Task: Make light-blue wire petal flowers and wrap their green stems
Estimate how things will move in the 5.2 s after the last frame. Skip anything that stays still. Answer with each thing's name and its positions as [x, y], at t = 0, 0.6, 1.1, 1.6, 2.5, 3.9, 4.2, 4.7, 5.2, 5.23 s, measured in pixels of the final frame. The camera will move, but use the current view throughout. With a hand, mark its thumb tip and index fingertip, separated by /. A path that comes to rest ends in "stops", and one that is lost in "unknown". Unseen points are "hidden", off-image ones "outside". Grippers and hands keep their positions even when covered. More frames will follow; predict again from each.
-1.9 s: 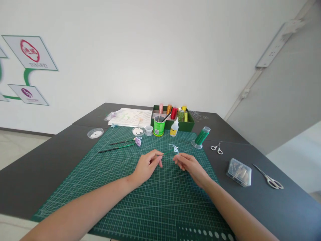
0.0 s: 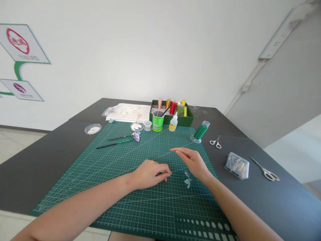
light-blue wire petal flower with green stem: [182, 178] [181, 170] [165, 139] [140, 124] [140, 123] [166, 144] [169, 155] [180, 175] [183, 175] [183, 175]
left hand: [169, 175]/[170, 178] [168, 169]/[169, 170] [157, 147]/[159, 146] [140, 130]/[139, 130] [139, 131]/[139, 129] [160, 150]/[160, 150] [163, 160]/[162, 163] [168, 172]/[168, 175] stops
right hand: [176, 151]/[169, 151] [173, 153]/[167, 155] [178, 149]/[174, 152] [231, 133]/[232, 139] [294, 140]/[287, 146] [166, 160]/[161, 161] [170, 158]/[166, 161] [175, 152]/[170, 151] stops

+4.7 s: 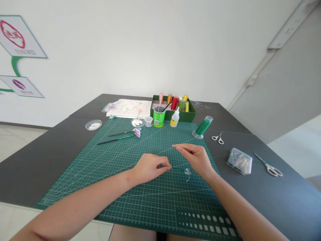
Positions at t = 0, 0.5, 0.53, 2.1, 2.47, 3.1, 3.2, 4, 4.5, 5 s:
light-blue wire petal flower with green stem: [182, 170] [185, 171] [185, 171] [157, 131] [154, 129] [163, 134] [165, 135] [167, 138] [180, 166] [186, 168]
left hand: [169, 167]/[169, 170] [171, 167]/[171, 168] [172, 167]/[171, 168] [153, 138]/[154, 136] [151, 136]/[152, 134] [158, 142]/[160, 141] [159, 143]/[161, 143] [160, 145]/[162, 145] [168, 165]/[169, 169] [172, 168]/[171, 171]
right hand: [176, 147]/[171, 147] [175, 147]/[171, 148] [175, 147]/[170, 148] [246, 131]/[251, 137] [276, 138]/[271, 143] [183, 142]/[179, 142] [167, 150]/[163, 145] [165, 151]/[163, 154] [174, 148]/[170, 149] [174, 144]/[170, 144]

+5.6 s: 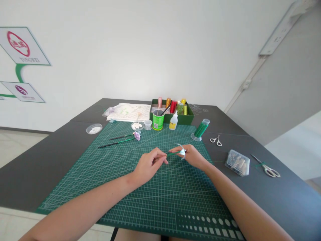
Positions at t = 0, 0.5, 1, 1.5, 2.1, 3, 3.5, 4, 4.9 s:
light-blue wire petal flower with green stem: [176, 153] [153, 130] [145, 128] [139, 121] [133, 119] [168, 141] [169, 143] [168, 141] [145, 126]
left hand: [165, 157]/[165, 159] [149, 138]/[150, 137] [147, 136]/[147, 135] [138, 130]/[138, 129] [133, 127]/[133, 126] [161, 148]/[163, 148] [164, 150]/[165, 151] [161, 149]/[163, 149] [143, 133]/[144, 132]
right hand: [172, 152]/[169, 153] [192, 140]/[189, 143] [261, 140]/[260, 139] [280, 151]/[277, 150] [280, 146]/[279, 143] [164, 156]/[159, 149] [165, 154]/[163, 146] [163, 155]/[161, 156] [192, 149]/[184, 159]

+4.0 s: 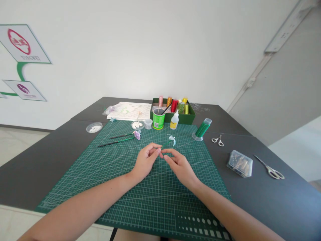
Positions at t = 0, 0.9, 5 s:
light-blue wire petal flower with green stem: [169, 141] [145, 125] hidden
left hand: [161, 149]/[163, 149] [143, 133]/[144, 132] unknown
right hand: [163, 156]/[161, 156] [193, 150]/[184, 159] [280, 139]/[284, 141]

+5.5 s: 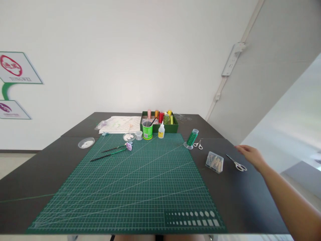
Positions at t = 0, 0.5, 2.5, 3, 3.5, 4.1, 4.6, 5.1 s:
light-blue wire petal flower with green stem: hidden [123, 113] [128, 114] [162, 142] [161, 154] [163, 163] [173, 176] [171, 168]
right hand: [237, 145]/[236, 149] [192, 136]/[186, 133] unknown

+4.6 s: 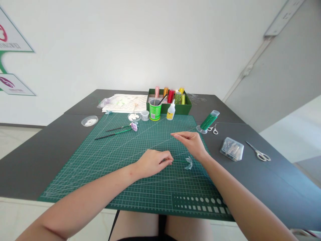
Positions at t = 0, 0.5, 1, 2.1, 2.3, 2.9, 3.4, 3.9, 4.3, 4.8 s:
light-blue wire petal flower with green stem: [183, 161] [182, 153] [183, 157] [162, 128] [162, 128] [166, 131] [172, 136] [171, 135] [161, 127] [163, 128]
left hand: [171, 161]/[172, 163] [170, 155]/[171, 157] [172, 158]/[171, 159] [158, 136]/[157, 135] [158, 136]/[157, 136] [162, 139]/[161, 139] [167, 144]/[166, 142] [164, 142]/[165, 140] [156, 136]/[157, 136] [157, 136]/[157, 137]
right hand: [174, 135]/[171, 135] [173, 137]/[170, 137] [172, 138]/[169, 138] [166, 148]/[165, 150] [166, 147]/[165, 150] [174, 136]/[169, 135] [163, 141]/[161, 141] [164, 141]/[165, 143] [180, 130]/[178, 133] [202, 124]/[210, 118]

